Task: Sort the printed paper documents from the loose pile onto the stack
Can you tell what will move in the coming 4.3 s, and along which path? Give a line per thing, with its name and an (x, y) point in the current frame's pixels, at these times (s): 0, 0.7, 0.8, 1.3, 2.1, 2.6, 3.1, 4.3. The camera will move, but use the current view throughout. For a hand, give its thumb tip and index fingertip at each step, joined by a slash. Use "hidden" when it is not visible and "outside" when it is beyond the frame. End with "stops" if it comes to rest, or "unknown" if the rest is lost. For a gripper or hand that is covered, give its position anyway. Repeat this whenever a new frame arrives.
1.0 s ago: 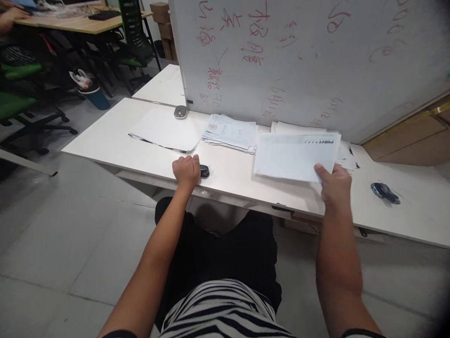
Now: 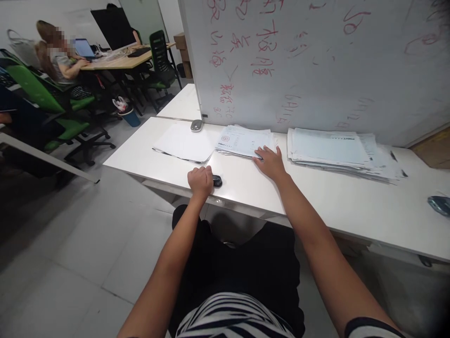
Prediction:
pale blue form with red stamp: (244, 141) (244, 141) (244, 141) (244, 141) (246, 143) (246, 143) (247, 145) (291, 204)
left hand: (208, 169)/(211, 177) (208, 169)/(211, 177) (208, 169)/(211, 177) (208, 169)/(211, 177) (246, 158)/(241, 156) (259, 153)/(256, 149) (256, 162)/(255, 164) (282, 221)/(286, 224)
right hand: (255, 159)/(254, 153) (259, 157)/(253, 157) (259, 156)/(253, 157) (258, 158)/(254, 156) (273, 149)/(266, 142) (270, 148)/(263, 141) (273, 150)/(267, 145) (291, 244)/(287, 231)

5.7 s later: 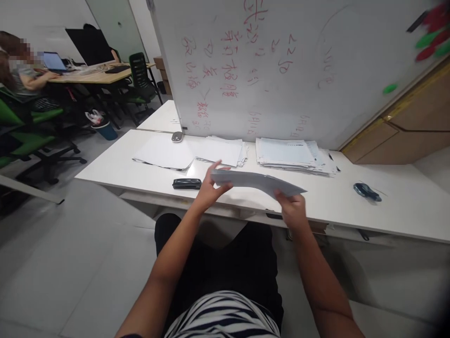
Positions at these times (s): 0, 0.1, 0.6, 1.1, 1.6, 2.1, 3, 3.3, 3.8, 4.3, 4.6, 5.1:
pale blue form with red stamp: (257, 182) (247, 179) (243, 185) (236, 209) (231, 215) (224, 205) (221, 204) stops
left hand: (231, 185)/(223, 167) (231, 186)/(230, 181) (227, 192)/(224, 187) (215, 202)/(216, 200) (201, 200)/(198, 191) (196, 187)/(192, 180) (199, 166)/(200, 172) (204, 170)/(203, 169) (205, 171)/(203, 171) (203, 171)/(203, 172) (203, 169)/(203, 172) (174, 164)/(182, 163)
right hand: (273, 191)/(272, 187) (259, 189)/(259, 185) (254, 193)/(254, 191) (251, 219)/(249, 216) (247, 223)/(245, 218) (238, 212)/(236, 208) (235, 210)/(233, 207) (235, 210)/(234, 207) (235, 209)/(233, 207) (235, 212)/(234, 208) (235, 213)/(234, 209) (237, 216)/(236, 213)

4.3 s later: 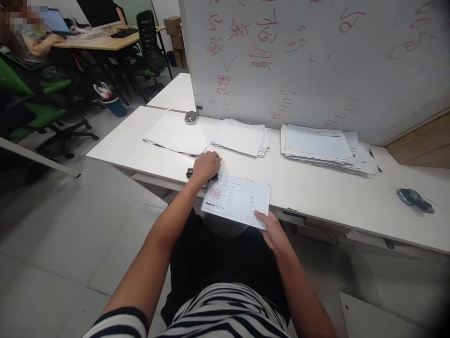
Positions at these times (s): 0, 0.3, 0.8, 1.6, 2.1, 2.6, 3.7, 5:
pale blue form with red stamp: (237, 200) (236, 199) (236, 199) (271, 199) (312, 139) (318, 141) stops
left hand: (220, 158)/(219, 159) (220, 156)/(219, 159) (190, 149)/(198, 148) (206, 168)/(201, 168) stops
right hand: (254, 209)/(252, 203) (254, 209)/(252, 203) (256, 213)/(254, 209) (291, 215)/(289, 209) (340, 137)/(340, 139) (253, 157)/(251, 148) (254, 152)/(253, 145) (258, 152)/(253, 149)

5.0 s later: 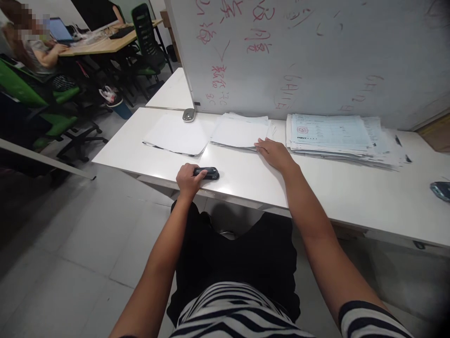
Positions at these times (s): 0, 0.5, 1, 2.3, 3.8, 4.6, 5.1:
black stapler: (205, 173) (205, 173) (198, 169) (194, 175) (206, 182) (208, 176) (206, 178)
white document with printed text and QR code: (240, 131) (244, 127) (249, 163) (256, 172) (242, 199) stops
left hand: (204, 169)/(199, 170) (205, 169)/(199, 170) (200, 165)/(192, 160) (234, 182)/(233, 171) (211, 171)/(210, 165) (228, 162)/(223, 158) (220, 155)/(220, 155)
right hand: (259, 149)/(254, 145) (269, 135)/(265, 135) (295, 162)/(288, 163) (285, 182)/(285, 180) (259, 207)/(260, 204) (264, 207)/(258, 210) (259, 216)/(255, 217)

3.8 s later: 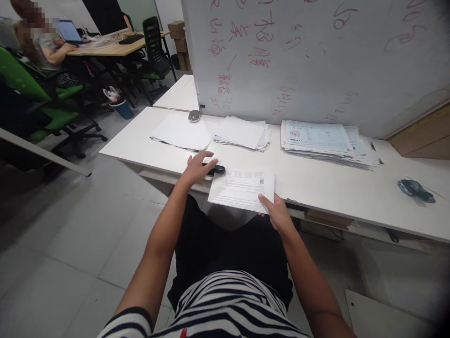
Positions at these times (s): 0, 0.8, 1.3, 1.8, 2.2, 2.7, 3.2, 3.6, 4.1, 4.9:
black stapler: (212, 170) (212, 167) (212, 167) (214, 169) (219, 160) (219, 158) (220, 158) (220, 158) (220, 157) (218, 154)
white document with printed text and QR code: (242, 190) (241, 193) (240, 192) (259, 193) (289, 181) (313, 135) stops
blank white paper set: (239, 132) (239, 132) (239, 132) (239, 132) (239, 132) (239, 132) (239, 132) (244, 122) (249, 116) hidden
left hand: (216, 160)/(215, 157) (231, 156)/(226, 153) (225, 147)/(224, 149) (215, 161)/(210, 165) (225, 164)/(218, 157) (226, 163)/(216, 160) (227, 163)/(217, 158) (227, 163)/(217, 158) (227, 163)/(217, 158) (222, 156)/(213, 145)
right hand: (258, 194)/(258, 193) (262, 195)/(256, 199) (258, 202)/(254, 205) (284, 205)/(280, 203) (314, 197)/(312, 196) (330, 130)/(356, 122) (249, 145)/(249, 140) (257, 145)/(254, 140) (255, 146)/(253, 140) (284, 149)/(279, 153)

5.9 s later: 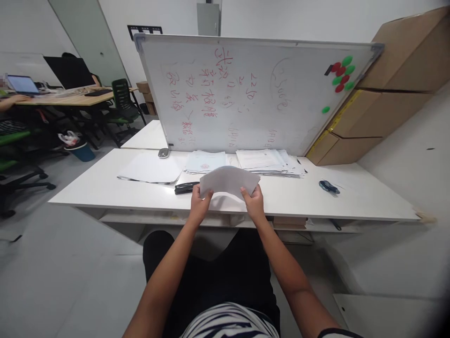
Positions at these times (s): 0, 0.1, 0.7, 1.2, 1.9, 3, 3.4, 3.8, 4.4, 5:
blank white paper set: (229, 181) (227, 183) (230, 191) (234, 208) (222, 211) (220, 216) (221, 216) (220, 214) (256, 204) (258, 157)
left hand: (211, 190)/(206, 186) (212, 191)/(205, 187) (212, 198)/(206, 198) (191, 180)/(189, 188) (187, 179)/(189, 189) (191, 182)/(190, 191) (194, 182)/(194, 188) (191, 178)/(192, 189) (193, 180)/(191, 190) (199, 182)/(193, 190)
right hand: (242, 188)/(246, 182) (243, 189)/(245, 183) (247, 203)/(244, 203) (249, 216)/(247, 213) (237, 214)/(236, 211) (234, 217)/(233, 215) (234, 218)/(234, 215) (236, 218)/(234, 216) (269, 212)/(268, 211) (268, 153)/(285, 142)

